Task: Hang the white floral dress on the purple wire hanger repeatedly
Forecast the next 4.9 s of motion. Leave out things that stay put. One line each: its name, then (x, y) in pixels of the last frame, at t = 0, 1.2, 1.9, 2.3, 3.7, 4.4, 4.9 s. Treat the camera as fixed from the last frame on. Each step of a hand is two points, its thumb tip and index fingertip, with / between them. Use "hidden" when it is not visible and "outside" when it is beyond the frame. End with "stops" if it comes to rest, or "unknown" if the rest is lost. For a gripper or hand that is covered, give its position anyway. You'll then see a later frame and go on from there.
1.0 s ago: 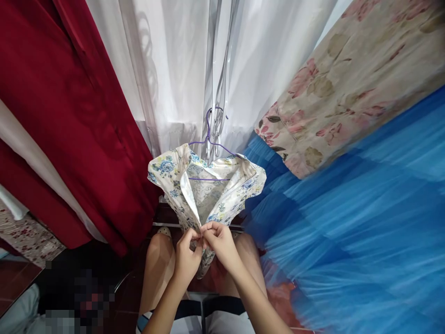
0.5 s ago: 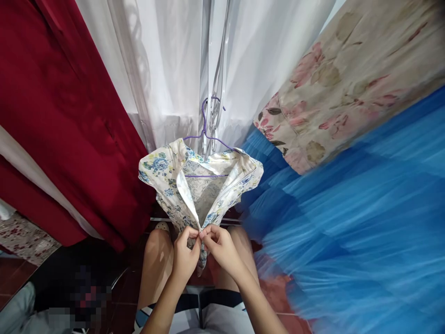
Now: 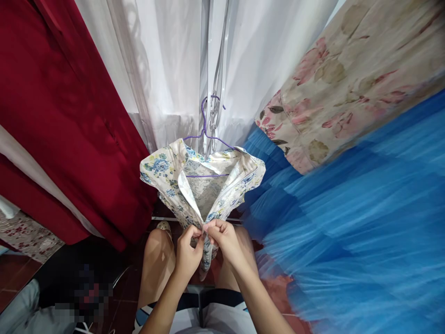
white floral dress: (203, 192) (205, 199) (219, 206) (231, 242) (206, 192) (202, 200) (143, 246)
purple wire hanger: (204, 145) (204, 145) (204, 145) (204, 145) (204, 145) (171, 136) (184, 168)
left hand: (201, 236)/(201, 241) (199, 150)/(199, 152) (187, 185)/(187, 188) (229, 224)/(231, 204) (168, 141)/(170, 133) (162, 143)/(165, 145) (219, 178)/(221, 158)
right hand: (205, 226)/(207, 235) (210, 173)/(212, 178) (218, 209)/(218, 207) (224, 225)/(220, 221) unknown

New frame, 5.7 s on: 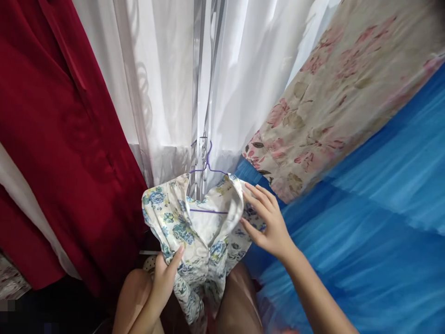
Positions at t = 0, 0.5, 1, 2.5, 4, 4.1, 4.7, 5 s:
white floral dress: (198, 237) (194, 227) (211, 224) (208, 215) (212, 293) (205, 287) (182, 231) (188, 226)
left hand: (181, 248)/(177, 237) (175, 258)/(170, 247) (203, 269)/(204, 268) (149, 189)/(152, 197) (170, 258)/(159, 261) (160, 250)/(153, 254) (154, 187)/(155, 190) (152, 187)/(156, 187)
right hand: (244, 221)/(243, 197) (196, 247)/(195, 261) (205, 262)/(204, 279) (197, 224)/(198, 237) (238, 276)/(237, 279) (235, 262)/(227, 252) (216, 200)/(216, 209) (212, 207)/(214, 216)

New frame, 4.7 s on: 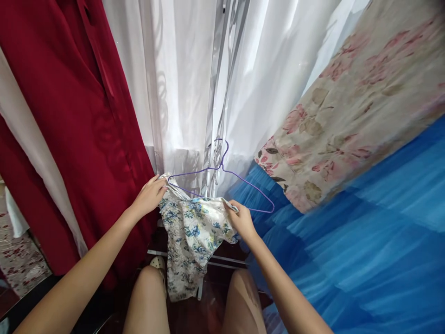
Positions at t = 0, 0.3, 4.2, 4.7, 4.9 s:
left hand: (168, 187)/(169, 190) (167, 187)/(170, 187) (183, 272)/(182, 257) unknown
right hand: (227, 203)/(227, 212) (223, 210)/(225, 220) (205, 248)/(208, 266) (208, 248)/(210, 260) (215, 254)/(218, 270)

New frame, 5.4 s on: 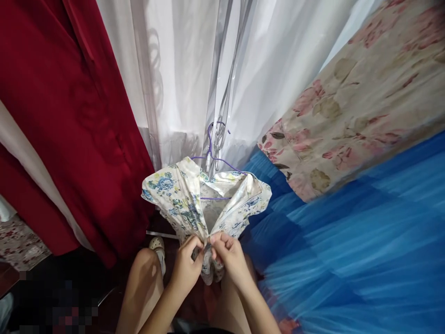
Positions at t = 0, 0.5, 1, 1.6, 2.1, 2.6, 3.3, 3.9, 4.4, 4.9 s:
white floral dress: (205, 209) (201, 205) (207, 228) (218, 215) (215, 273) (251, 263) (204, 224) (204, 215) (213, 227) (208, 228)
purple wire hanger: (211, 167) (211, 167) (211, 167) (211, 167) (211, 167) (211, 167) (211, 167) (211, 167) (211, 167) (177, 156)
left hand: (204, 248)/(203, 254) (207, 258)/(208, 258) (212, 182)/(213, 186) (169, 194)/(168, 200) (234, 235)/(234, 241) unknown
right hand: (211, 235)/(211, 247) (215, 174)/(215, 182) (216, 190)/(216, 197) (218, 225)/(222, 233) (217, 258)/(210, 256) (274, 220)/(273, 227) (228, 177)/(228, 186) (229, 178)/(224, 185) unknown

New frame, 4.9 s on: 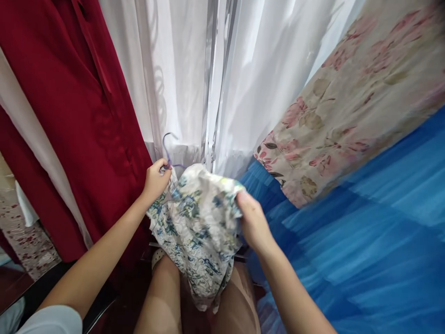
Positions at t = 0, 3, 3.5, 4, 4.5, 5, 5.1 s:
white floral dress: (199, 230) (198, 230) (212, 219) (201, 223) (204, 227) (210, 221) (213, 207)
purple wire hanger: (171, 167) (212, 173) stops
right hand: (238, 198)/(222, 190) (208, 248)/(207, 262) (207, 257)/(208, 274) (216, 203)/(210, 215) (219, 189)/(215, 197) (214, 200)/(216, 210) (209, 210)/(212, 220)

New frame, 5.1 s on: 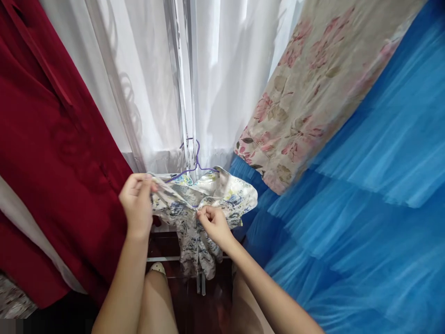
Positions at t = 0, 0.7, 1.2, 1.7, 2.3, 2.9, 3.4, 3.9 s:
white floral dress: (200, 212) (220, 229) (239, 267) (228, 322) (197, 272) (187, 229) (209, 232) (200, 237)
left hand: (151, 179)/(151, 183) (185, 227)/(187, 232) (238, 259)/(240, 257) outside (147, 237)/(152, 229) (168, 191)/(166, 193) (159, 187)/(161, 184) (159, 186)/(156, 193)
right hand: (197, 215)/(202, 224) (246, 245)/(250, 257) (235, 249)/(217, 258) outside/(248, 332) (227, 236)/(225, 240) (221, 203)/(219, 201) (245, 201)/(246, 211) unknown

